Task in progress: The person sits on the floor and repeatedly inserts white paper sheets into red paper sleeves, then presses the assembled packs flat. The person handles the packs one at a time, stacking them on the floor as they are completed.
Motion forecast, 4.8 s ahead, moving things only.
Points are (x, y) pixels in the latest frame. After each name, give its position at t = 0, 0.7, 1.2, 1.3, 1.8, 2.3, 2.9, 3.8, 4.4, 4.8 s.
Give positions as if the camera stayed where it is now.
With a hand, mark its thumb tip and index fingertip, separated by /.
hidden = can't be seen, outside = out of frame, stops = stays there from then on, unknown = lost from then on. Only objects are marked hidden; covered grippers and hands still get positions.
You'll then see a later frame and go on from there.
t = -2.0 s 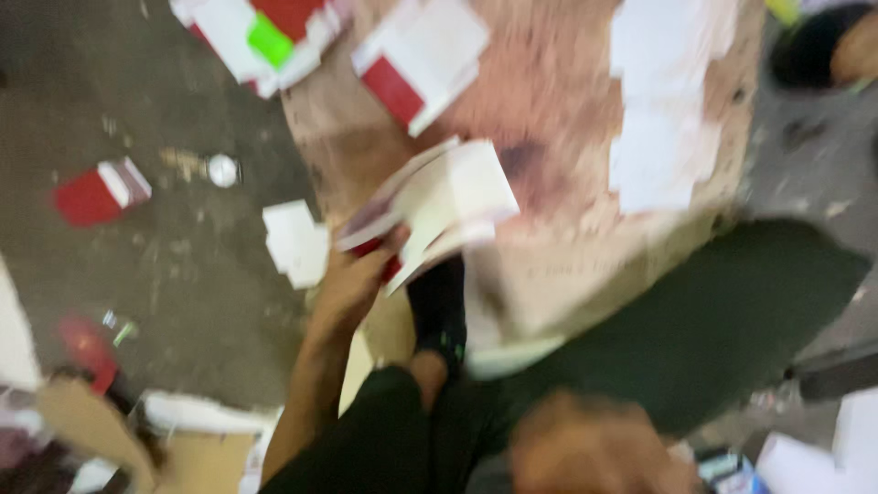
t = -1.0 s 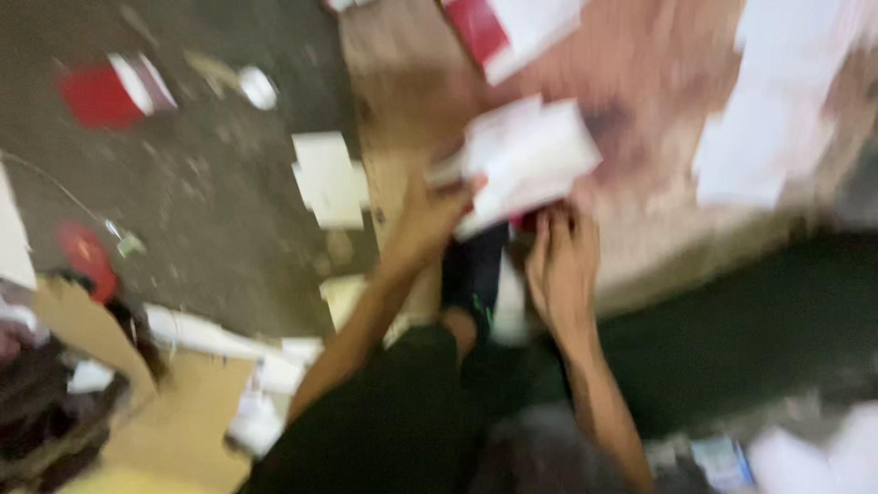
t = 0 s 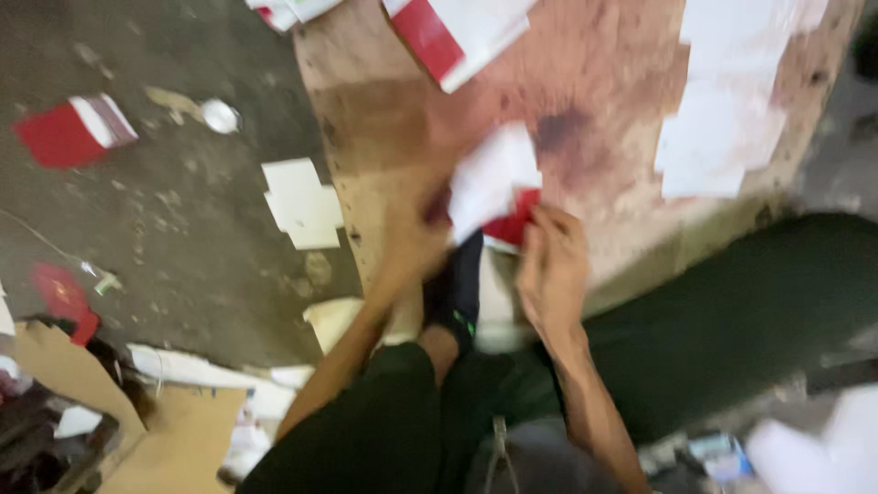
bundle of flat white and red carton blanks: (483, 185) (482, 210) (495, 194) (491, 159) (499, 185) (485, 202) (474, 163) (479, 183) (473, 203) (467, 155)
stack of folded red paper sleeves: (516, 215) (511, 233) (512, 234) hidden hidden hidden hidden (503, 213) hidden hidden
left hand: (462, 205)/(462, 168) (451, 203)/(454, 173) (459, 197)/(454, 166) (450, 200)/(440, 174) (470, 197)/(471, 163) (451, 199)/(443, 191) (448, 203)/(446, 188) (453, 202)/(439, 165) (445, 206)/(445, 189) (445, 183)/(441, 174)
right hand: (541, 213)/(544, 193) (532, 214)/(531, 194) (536, 201)/(543, 180) (525, 220)/(522, 206) (538, 219)/(541, 200) (533, 210)/(525, 199) (525, 225)/(526, 214) (521, 209)/(521, 191) (519, 213)/(515, 193) (515, 218)/(516, 202)

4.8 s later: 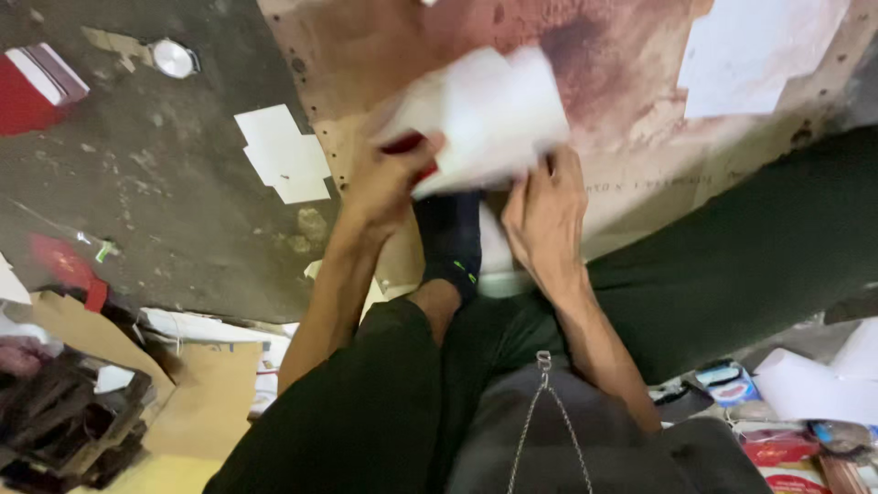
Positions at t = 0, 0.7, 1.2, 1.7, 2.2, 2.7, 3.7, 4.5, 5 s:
bundle of flat white and red carton blanks: (473, 121) (461, 134) (468, 157) (470, 140) (452, 107) (455, 126) (451, 122) (465, 164) (462, 173)
stack of folded red paper sleeves: hidden hidden (524, 173) (522, 162) (516, 168) (510, 159) (507, 160) (513, 151) (517, 145)
left hand: (450, 153)/(445, 144) (433, 152)/(436, 150) (432, 182)/(420, 153) (427, 161)/(421, 137) (447, 150)/(438, 133) (444, 188)/(430, 156) (433, 169)/(428, 153) (445, 189)/(433, 160) (447, 181)/(427, 158)
right hand: (527, 190)/(527, 172) (512, 194)/(515, 175) (524, 208)/(561, 169) (518, 208)/(545, 179) (537, 205)/(532, 165) (511, 186)/(520, 151) (511, 200)/(516, 172) (507, 191)/(511, 169) (505, 192)/(511, 158)

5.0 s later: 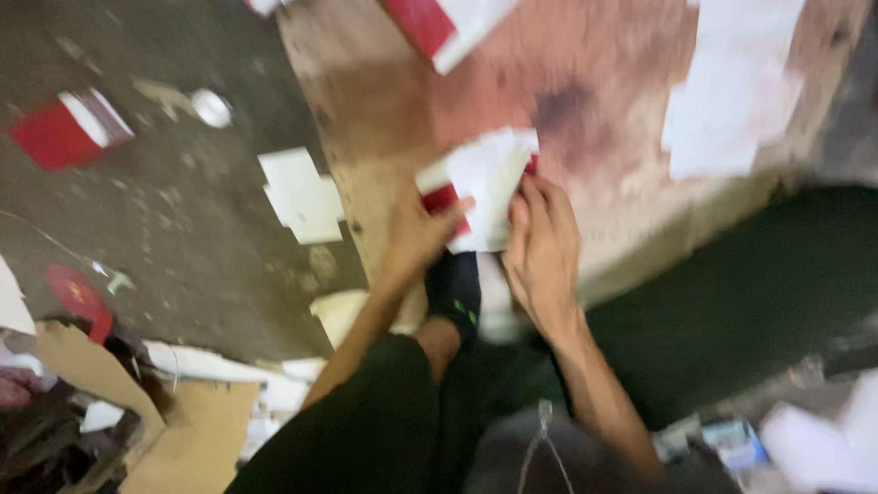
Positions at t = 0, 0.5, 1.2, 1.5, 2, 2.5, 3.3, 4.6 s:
bundle of flat white and red carton blanks: (473, 189) (477, 183) (469, 149) (481, 175) (478, 164) (450, 135) (447, 127) (455, 146)
left hand: (460, 196)/(441, 175) (459, 187)/(438, 155) (453, 167)/(441, 150) (463, 189)/(442, 164) (460, 170)/(444, 145) (457, 166)/(447, 147) (457, 165)/(443, 149) (466, 165)/(451, 160)
right hand: (516, 205)/(522, 175) (516, 204)/(526, 176) (510, 219)/(519, 194) (509, 206)/(519, 172) (500, 211)/(518, 180) (505, 225)/(517, 194) (506, 217)/(517, 186) (510, 212)/(519, 186)

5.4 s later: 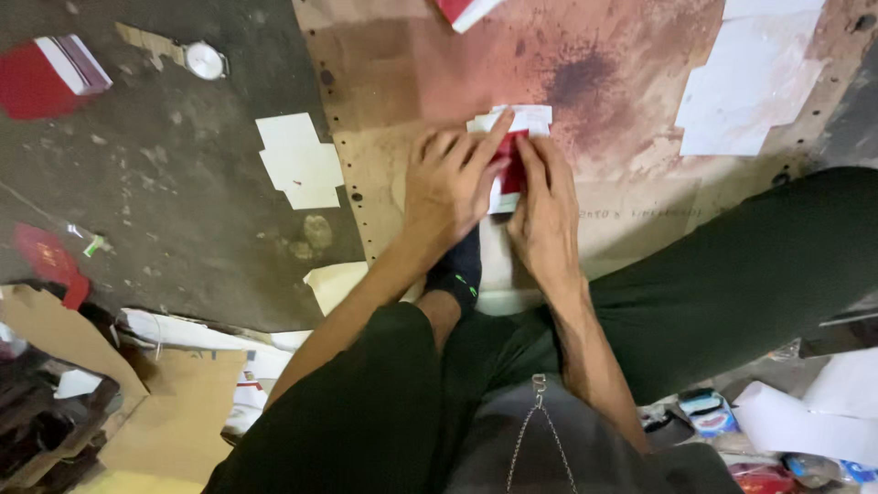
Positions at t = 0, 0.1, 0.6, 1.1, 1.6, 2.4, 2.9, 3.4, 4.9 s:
bundle of flat white and red carton blanks: (466, 12) (466, 12) (466, 12) (466, 20) (482, 165) (454, 178) (457, 181) (479, 178) (446, 152)
stack of folded red paper sleeves: (508, 159) (509, 187) (505, 177) (511, 192) (511, 192) (511, 192) (511, 177) (525, 185) (515, 186)
left hand: (494, 183)/(505, 147) (500, 186)/(504, 153) (493, 205)/(481, 141) (451, 58)/(412, 16) (467, 185)/(468, 166) (430, 183)/(432, 143) (439, 191)/(434, 166) (451, 188)/(447, 166) (438, 200)/(432, 168)
right hand: (528, 201)/(520, 157) (531, 196)/(524, 146) (533, 28)/(551, 5) (515, 61)/(551, 18) (522, 172)/(534, 171) (514, 252)/(561, 196) (511, 217)/(513, 185) (520, 200)/(520, 184) (501, 225)/(523, 192)

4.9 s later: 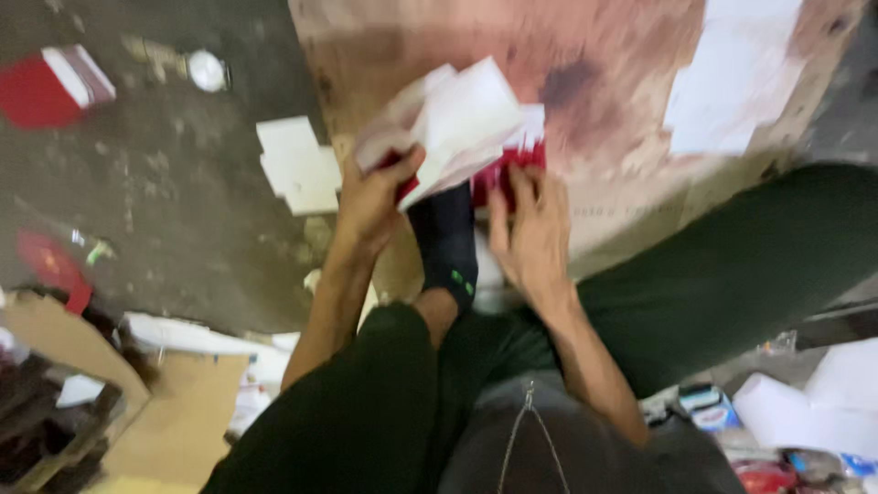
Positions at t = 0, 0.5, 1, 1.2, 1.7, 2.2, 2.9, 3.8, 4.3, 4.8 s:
bundle of flat white and red carton blanks: (442, 130) (433, 133) (453, 126) (471, 163) (463, 151) (457, 153) (466, 173) (459, 153) (463, 163) (445, 136)
stack of folded red paper sleeves: (512, 162) (515, 168) (517, 152) (527, 159) (523, 156) (518, 166) (531, 153) (531, 148) (537, 159) (529, 150)
left hand: (436, 179)/(429, 148) (422, 177)/(425, 139) (442, 178)/(428, 128) (437, 181)/(423, 156) (438, 175)/(434, 148) (439, 168)/(429, 142) (436, 179)/(427, 145) (435, 169)/(420, 145) (444, 170)/(430, 150) (441, 170)/(432, 149)
right hand: (499, 201)/(520, 167) (495, 209)/(517, 187) (508, 203)/(516, 178) (505, 194)/(515, 170) (500, 187)/(511, 159) (499, 193)/(512, 167) (494, 187)/(512, 153) (487, 210)/(503, 176) (493, 214)/(507, 181) (492, 211)/(509, 184)

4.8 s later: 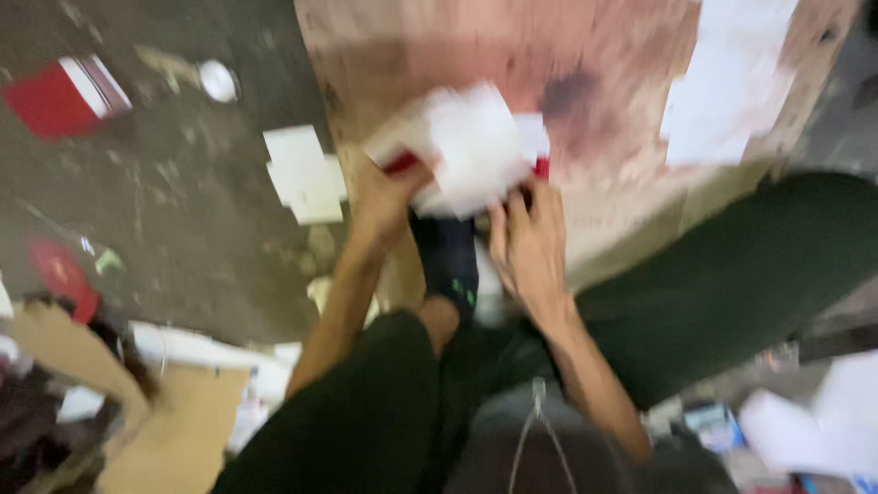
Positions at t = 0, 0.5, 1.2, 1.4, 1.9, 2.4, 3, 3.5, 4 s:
bundle of flat white and red carton blanks: (453, 151) (444, 144) (467, 172) (480, 193) (482, 192) (469, 174) (485, 197) (455, 175) (420, 166)
stack of folded red paper sleeves: (532, 165) (529, 166) (529, 187) (538, 181) (537, 187) (543, 194) (533, 198) (533, 175) (513, 185)
left hand: (449, 183)/(440, 163) (453, 185)/(447, 166) (457, 172)/(434, 152) (458, 173)/(439, 141) (450, 169)/(434, 143) (455, 162)/(443, 147) (463, 172)/(444, 150) (447, 172)/(432, 164) (399, 173)/(376, 176)
right hand: (496, 221)/(513, 196) (496, 220)/(514, 186) (496, 218)/(510, 188) (500, 212)/(519, 179) (496, 214)/(505, 186) (501, 224)/(513, 202) (502, 215)/(510, 191) (504, 212)/(523, 187) (480, 222)/(511, 192)

